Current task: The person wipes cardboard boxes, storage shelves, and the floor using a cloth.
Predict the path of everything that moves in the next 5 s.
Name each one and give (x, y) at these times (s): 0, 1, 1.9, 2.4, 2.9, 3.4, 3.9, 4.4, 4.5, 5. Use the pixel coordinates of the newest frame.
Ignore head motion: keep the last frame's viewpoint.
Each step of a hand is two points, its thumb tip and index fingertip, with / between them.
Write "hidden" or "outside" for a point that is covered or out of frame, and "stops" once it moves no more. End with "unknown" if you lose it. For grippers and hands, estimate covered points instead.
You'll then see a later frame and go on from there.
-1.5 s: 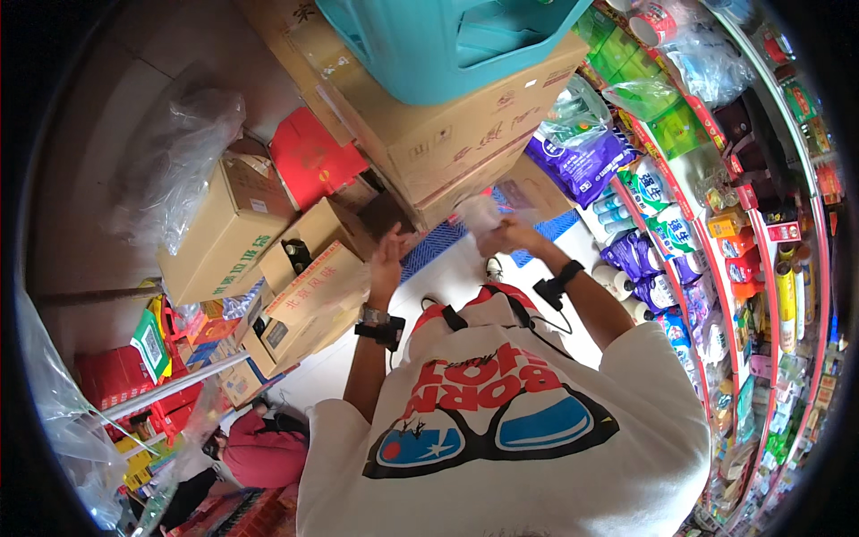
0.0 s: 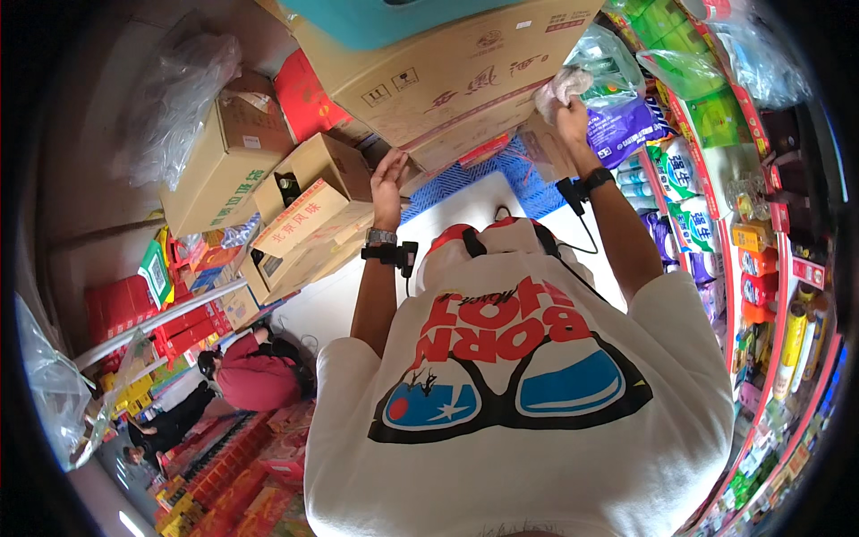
beige cleaning cloth: (562, 90) (372, 173) (410, 170) (470, 191) (488, 225) (440, 180) (415, 175) (479, 176) (490, 155) (413, 168)
left hand: (395, 161)/(397, 146) (378, 175)/(387, 177) (430, 169)/(424, 170) (473, 202)/(474, 200) (490, 254)/(490, 227) (373, 249)/(376, 239) (380, 246)/(386, 238) (391, 209)/(396, 202) (389, 210)/(395, 203) (379, 220)/(382, 212)
right hand: (555, 98)/(555, 97) (421, 235)/(415, 215) (580, 251)/(578, 244) (564, 255)/(563, 250) (482, 220)/(481, 226) (440, 179)/(440, 175) (424, 163)/(423, 158) (482, 173)/(482, 166) (483, 168)/(485, 154) (427, 182)/(398, 166)

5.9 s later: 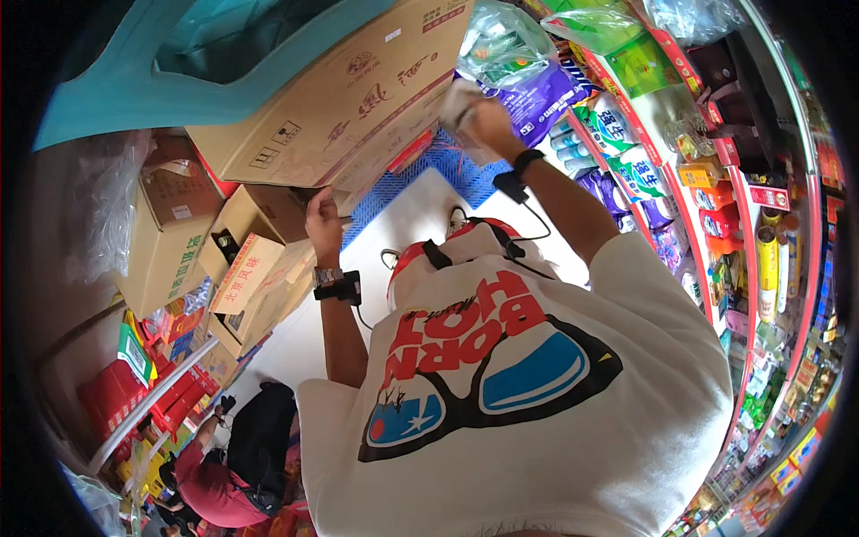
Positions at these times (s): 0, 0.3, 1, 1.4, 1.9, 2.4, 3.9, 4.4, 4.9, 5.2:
beige cleaning cloth: (462, 110) (466, 99) (408, 146) (413, 141) (384, 176) (450, 102) (368, 165) (472, 71) (455, 74) (455, 82)
left hand: (330, 201)/(329, 189) (327, 205)/(325, 194) (312, 225)/(311, 212) (321, 216)/(321, 201) (316, 216)/(312, 197) (318, 205)/(316, 193) (339, 208)/(342, 186) (383, 160)/(385, 133) (393, 156)/(390, 127) (389, 160)/(384, 135)
right hand: (466, 116)/(458, 104) (476, 99)/(470, 84) (398, 148)/(405, 143) (414, 130)/(414, 136) (395, 155)/(388, 161) (430, 113)/(439, 105) (390, 176)/(359, 167) (488, 84)/(484, 60) (463, 75)/(454, 63) (466, 82)/(456, 68)

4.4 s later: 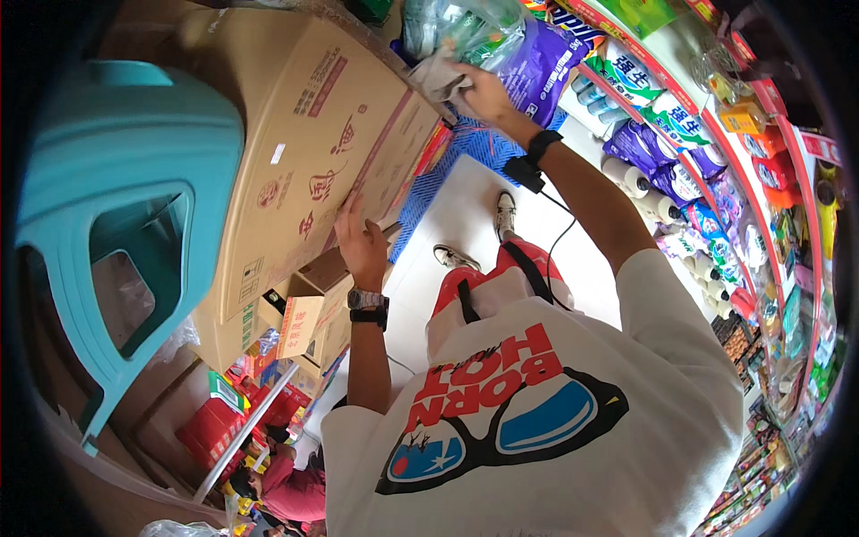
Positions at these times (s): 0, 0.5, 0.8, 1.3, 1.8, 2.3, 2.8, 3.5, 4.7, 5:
beige cleaning cloth: (439, 78) (423, 86) (427, 95) (376, 65) (270, 178) (366, 261) (433, 268) (192, 340) (156, 270) (253, 353)
left hand: (368, 220)/(360, 193) (380, 208)/(367, 180) (377, 213)/(365, 188) (341, 246)/(333, 219) (311, 296)/(307, 277) (364, 292)/(330, 267) (436, 273)/(409, 247) (205, 357)/(196, 346) (145, 282)/(146, 259) (266, 367)/(256, 347)
right hand: (462, 87)/(448, 59) (433, 85)/(419, 74) (438, 91)/(424, 78) (397, 59)/(372, 23) (322, 202)/(251, 167) (413, 258)/(362, 246) (458, 265)/(412, 254) (277, 346)/(242, 340) (232, 349)/(218, 349) (338, 389)/(316, 383)

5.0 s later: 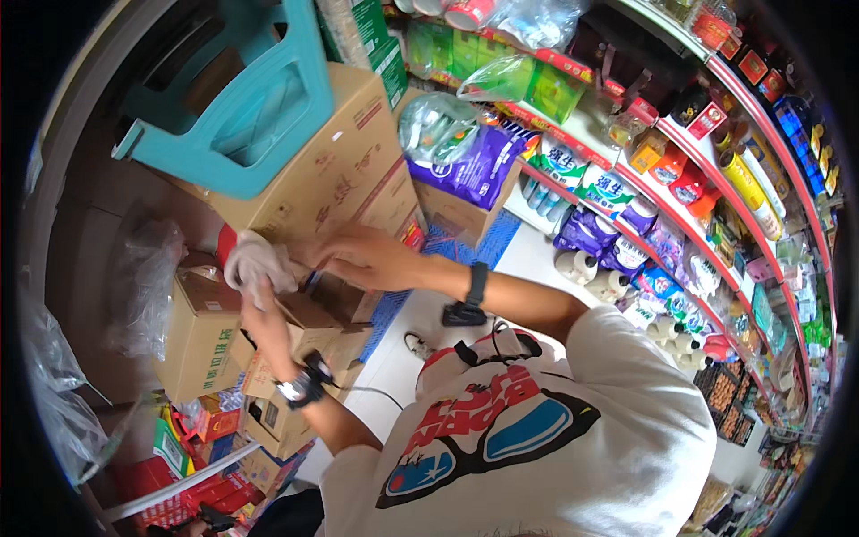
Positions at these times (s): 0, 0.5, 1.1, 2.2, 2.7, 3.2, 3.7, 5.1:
beige cleaning cloth: (259, 266) (576, 244) (590, 240) (695, 242) (727, 174) (697, 147) (697, 149) (766, 235)
left hand: (267, 276)/(261, 269) (585, 264)/(570, 249) (599, 263)/(597, 232) (696, 237)/(693, 232) (689, 174)/(690, 174) (670, 148)/(673, 148) (670, 153)/(673, 153) (695, 176)/(708, 157)
right hand: (337, 266)/(322, 256) (593, 252)/(570, 250) (607, 231)/(586, 237) (697, 235)/(686, 233) (720, 186)/(727, 171) (687, 153)/(692, 137) (684, 153)/(691, 137) (761, 238)/(767, 231)

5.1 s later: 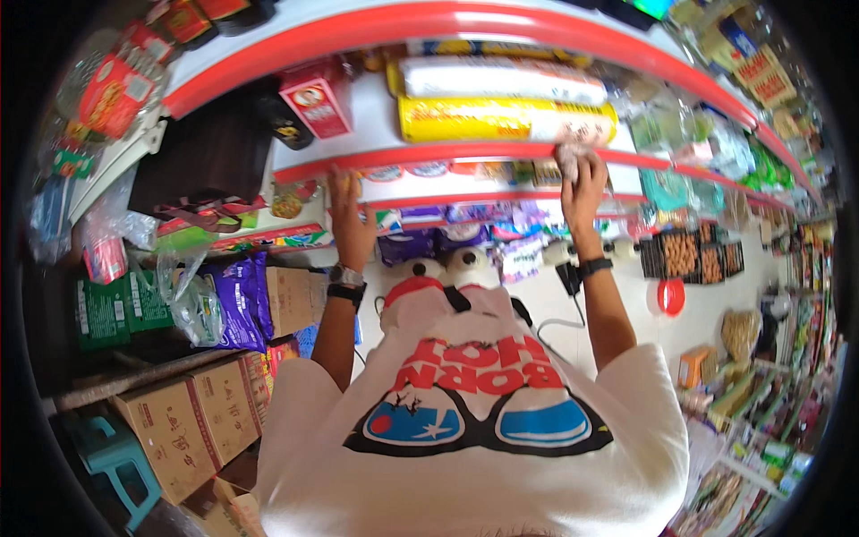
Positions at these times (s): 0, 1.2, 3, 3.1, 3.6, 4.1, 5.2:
beige cleaning cloth: (572, 158) (322, 175) (686, 184) (728, 163) (307, 58) (310, 67) (723, 116)
left hand: (361, 203)/(350, 167) (297, 260)/(295, 237) (322, 158)/(317, 124) (286, 124)/(273, 78) (205, 222)/(195, 195) (187, 247)/(182, 235) (403, 89)/(400, 24)
right hand: (565, 170)/(570, 150) (324, 192)/(309, 174) (673, 187)/(684, 173) (713, 166)/(735, 156) (290, 101)/(242, 79) (305, 93)/(257, 66) (701, 133)/(706, 97)

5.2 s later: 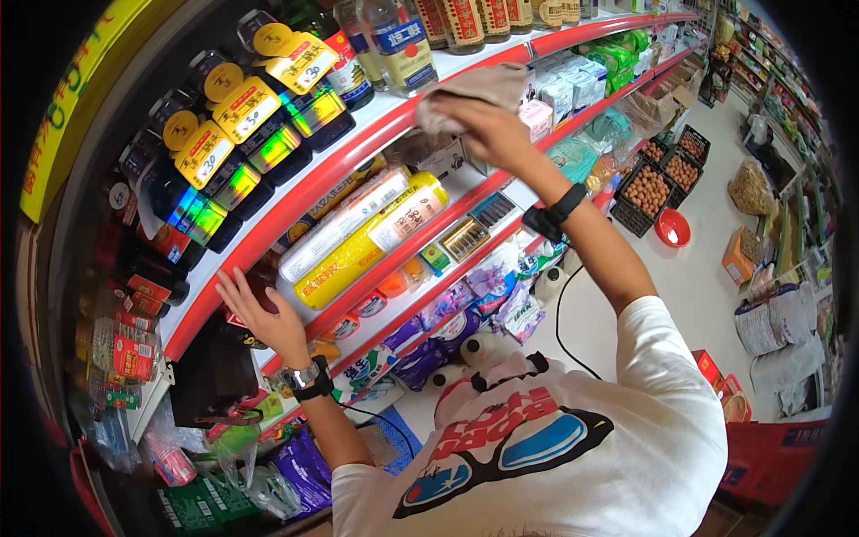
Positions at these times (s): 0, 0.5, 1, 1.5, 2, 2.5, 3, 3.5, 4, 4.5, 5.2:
beige cleaning cloth: (470, 98) (522, 65) (432, 108) (303, 219) (195, 334) (210, 406) (171, 417) (182, 385) (180, 389) (148, 430) (145, 433)
left hand: (267, 289)/(235, 263) (276, 280)/(233, 259) (272, 285)/(236, 263) (238, 332)/(210, 311) (220, 396)/(194, 380) (242, 418)/(217, 406) (183, 414)/(162, 417) (193, 389)/(167, 384) (188, 398)/(164, 383) (153, 435)/(134, 428) (147, 433)/(136, 427)
right hand: (471, 130)/(441, 105) (525, 80)/(515, 59) (451, 127)/(425, 104) (320, 235)/(284, 228) (210, 345)/(184, 342) (209, 423)/(198, 407) (223, 455)/(215, 441) (306, 380)/(305, 377) (264, 408)/(263, 412) (245, 438)/(249, 439) (274, 418)/(277, 421)

